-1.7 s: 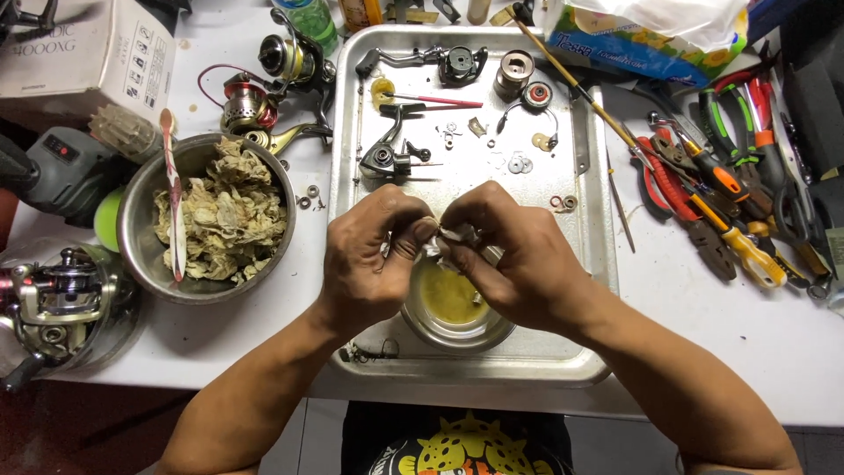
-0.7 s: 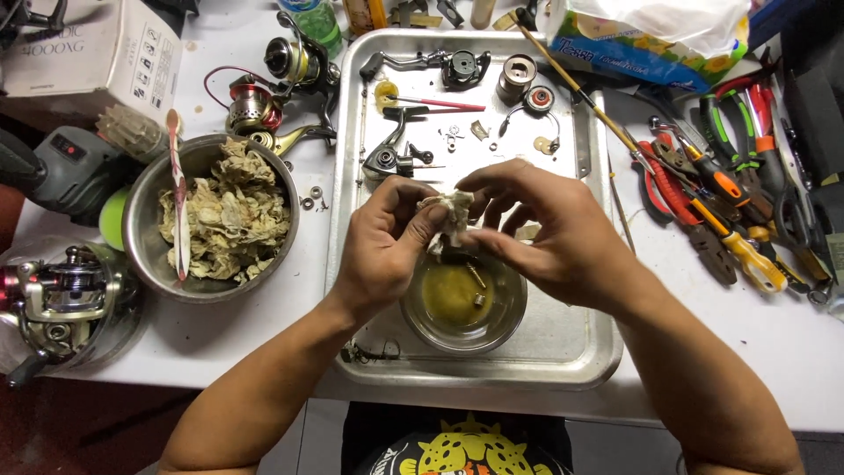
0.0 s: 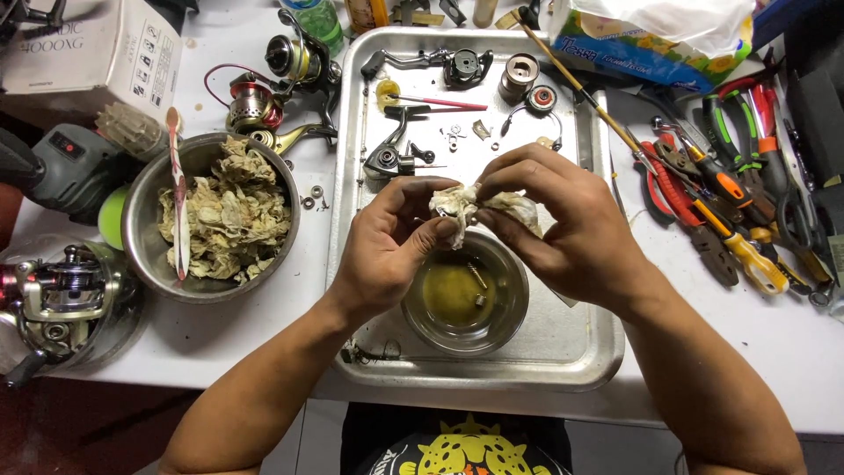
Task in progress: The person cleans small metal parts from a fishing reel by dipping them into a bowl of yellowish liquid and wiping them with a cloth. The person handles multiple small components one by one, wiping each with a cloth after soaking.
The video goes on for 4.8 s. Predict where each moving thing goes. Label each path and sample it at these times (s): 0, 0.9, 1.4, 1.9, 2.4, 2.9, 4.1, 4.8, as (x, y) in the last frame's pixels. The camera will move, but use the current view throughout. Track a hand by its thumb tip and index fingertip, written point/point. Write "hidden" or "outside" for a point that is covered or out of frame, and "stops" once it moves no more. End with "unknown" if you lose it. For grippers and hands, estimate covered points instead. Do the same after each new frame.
crumpled stained wiping cloth: (464, 208) (460, 206) (461, 187) (457, 184) (447, 188) (367, 224) (404, 241) (403, 238)
flat round metal plate with holes: hidden hidden hidden hidden (438, 242) (467, 214) (449, 237) (450, 233)
left hand: (452, 225)/(454, 188) (448, 235)/(439, 200) (430, 211)/(434, 205) (417, 199)/(421, 197) (404, 190)/(408, 187) (354, 194)/(366, 180) (442, 237)/(443, 251) (441, 236)/(439, 252)
right hand: (477, 214)/(482, 197) (494, 200)/(507, 179) (461, 222)/(475, 187) (466, 217)/(465, 202) (455, 236)/(462, 228) (482, 217)/(490, 209) (468, 246)/(457, 249) (478, 207)/(462, 210)

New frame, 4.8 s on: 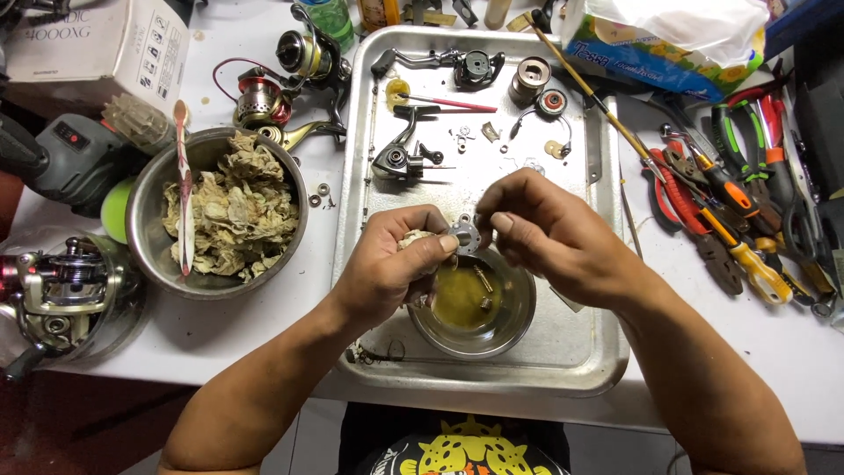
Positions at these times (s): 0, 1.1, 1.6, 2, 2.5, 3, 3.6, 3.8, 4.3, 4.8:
crumpled stained wiping cloth: (415, 240) (421, 248) (419, 239) (426, 252) (415, 243) (393, 223) (428, 249) (424, 253) (430, 261) (427, 252)
flat round metal plate with holes: (464, 237) (470, 248) (466, 244) (477, 250) (499, 194) (475, 169) (458, 172) stops
small steel bowl of yellowish liquid: (471, 297) (471, 297) (471, 297) (471, 297) (471, 297) (471, 297) (470, 291) (472, 303) (474, 319) (467, 308)
left hand: (454, 240)/(451, 256) (464, 251)/(462, 264) (459, 231)/(456, 257) (474, 245)/(470, 265) (460, 232)/(462, 248) (435, 205)/(437, 215) (446, 250)/(442, 232) (444, 258)/(438, 244) (433, 267)/(439, 252) (435, 261)/(435, 242)
right hand: (491, 212)/(475, 214) (490, 244)/(485, 249) (484, 236)/(476, 239) (481, 234)/(486, 263) (509, 203)/(505, 204) (489, 168)/(492, 165) (541, 181)/(542, 170) (556, 175)/(567, 171) (527, 202)/(521, 188) (464, 225)/(474, 213)

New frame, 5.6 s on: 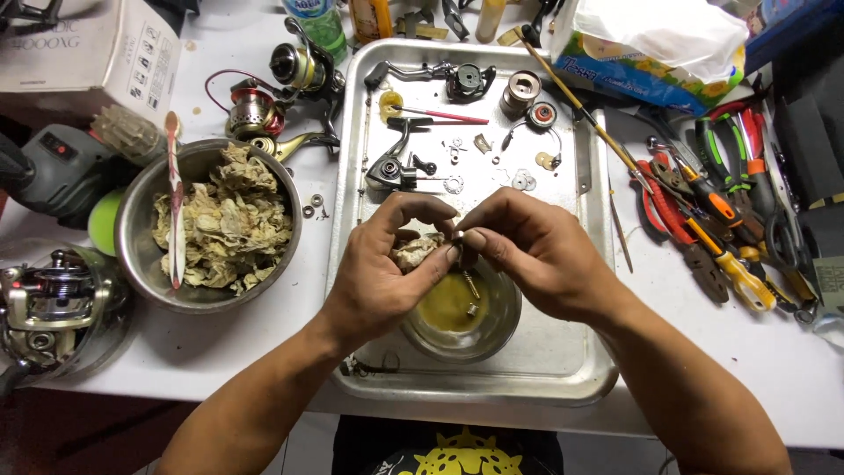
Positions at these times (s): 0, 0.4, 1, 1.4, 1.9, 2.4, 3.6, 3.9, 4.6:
crumpled stained wiping cloth: (415, 251) (409, 250) (380, 225) (383, 227) (394, 233) (410, 242) (449, 241) (456, 251) (534, 272)
small silver ball bearing: (456, 236) (451, 239) (416, 226) (419, 231) (429, 236) (439, 252) (442, 297) stops
left hand: (457, 252)/(454, 212) (451, 247)/(445, 202) (415, 238)/(400, 183) (416, 241)/(403, 191) (426, 245)/(418, 197) (442, 254)/(426, 204) (442, 267)/(445, 179) (459, 261)/(455, 244) (462, 253)/(449, 206)
right hand: (465, 234)/(452, 229) (463, 229)/(458, 230) (473, 260)/(462, 217) (505, 241)/(486, 206) (477, 253)/(464, 206) (441, 262)/(448, 236) (467, 255)/(460, 229) (468, 265)/(471, 235) (552, 282)/(552, 260)

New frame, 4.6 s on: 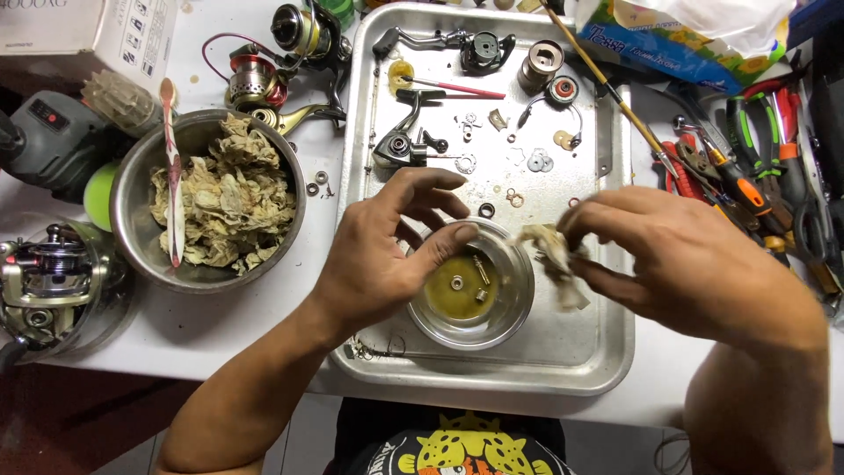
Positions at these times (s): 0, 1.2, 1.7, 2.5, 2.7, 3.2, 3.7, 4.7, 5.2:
crumpled stained wiping cloth: (554, 261) (552, 305) stops
small silver ball bearing: (456, 282) (456, 282) (456, 282) (456, 282) (456, 282) hidden hidden (473, 269) (469, 261)
dark ring-shaped bearing: (487, 210) (493, 207) (477, 228) (447, 264) (439, 274) (439, 274) (439, 274) hidden hidden
small steel bowl of yellowish liquid: (468, 285) (471, 306) (467, 305) (466, 303) (467, 302) (462, 290) stops
left hand: (476, 238)/(462, 186) (434, 254)/(443, 238) (434, 251)/(442, 231) (437, 248)/(437, 234) (438, 248)/(439, 233) (439, 234)/(432, 208) (440, 232)/(434, 209) (465, 267)/(489, 212) (464, 269)/(476, 200)
right hand: (568, 270)/(569, 246) (497, 202)/(502, 201) (469, 289)/(473, 282) (471, 310)/(443, 285) (474, 287)/(483, 273) (462, 294)/(472, 289) (461, 290)/(463, 285) (482, 272)/(483, 259) (508, 310)/(502, 249)

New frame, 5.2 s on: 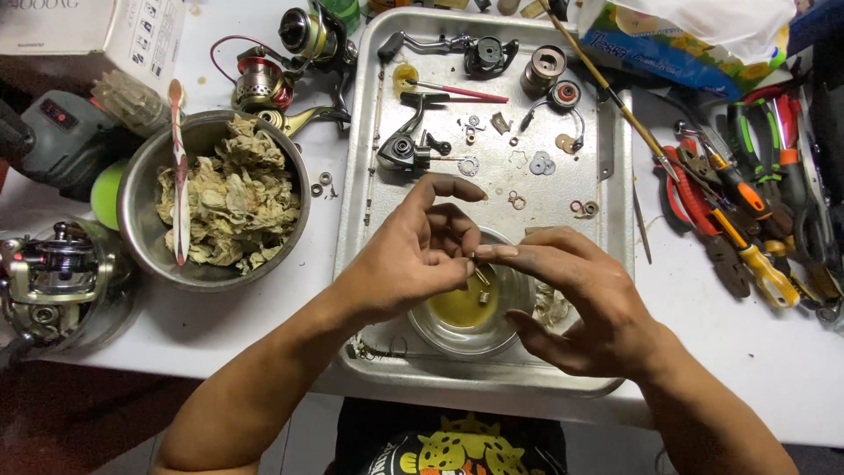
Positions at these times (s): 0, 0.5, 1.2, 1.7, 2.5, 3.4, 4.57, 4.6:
small silver ball bearing: (471, 260) (467, 261) (473, 268) (475, 270) (476, 255) (471, 248) (493, 251) (498, 256)
left hand: (466, 270)/(478, 202) (461, 274)/(477, 201) (469, 280)/(481, 207) (464, 276)/(479, 201) (470, 265)/(465, 185) (466, 257)/(453, 174) (485, 260)/(462, 189) (489, 264)/(466, 191)
right hand: (509, 311)/(504, 250) (509, 338)/(515, 252) (536, 331)/(519, 239) (512, 364)/(508, 241) (563, 343)/(548, 234) (532, 365)/(520, 235) (509, 274)/(520, 230) (505, 268)/(510, 234)

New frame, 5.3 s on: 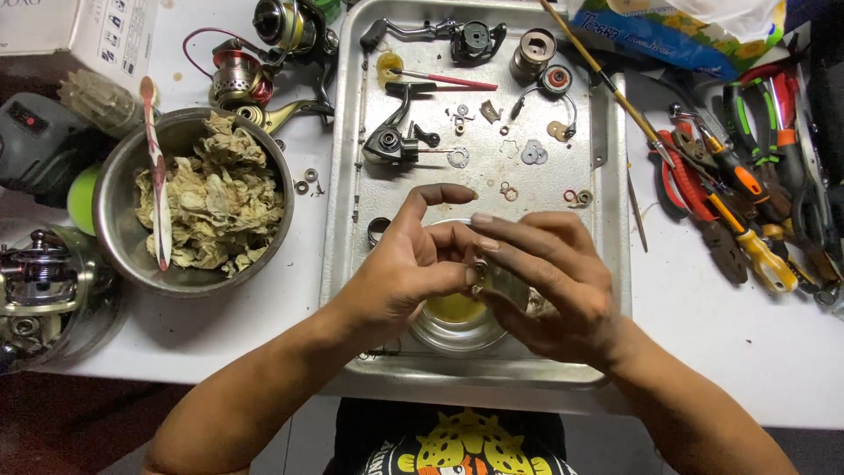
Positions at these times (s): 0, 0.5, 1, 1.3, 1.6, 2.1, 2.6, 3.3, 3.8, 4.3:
small silver ball bearing: (477, 268) (450, 246) (457, 249) (461, 255) (459, 254) (467, 267) (471, 272) (449, 238) (450, 236) (456, 241)
left hand: (478, 273)/(470, 203) (443, 255)/(436, 179) (453, 258)/(445, 187) (458, 260)/(452, 192) (453, 260)/(448, 188) (459, 274)/(465, 198) (472, 278)/(469, 201) (440, 249)/(425, 172) (443, 247)/(431, 175) (450, 249)/(438, 181)
right hand: (477, 289)/(485, 242) (500, 346)/(505, 238) (516, 354)/(505, 244) (507, 358)/(495, 239) (521, 358)/(503, 233) (515, 371)/(497, 236) (511, 377)/(492, 238) (523, 371)/(502, 229) (523, 370)/(506, 226) (564, 338)/(533, 218)

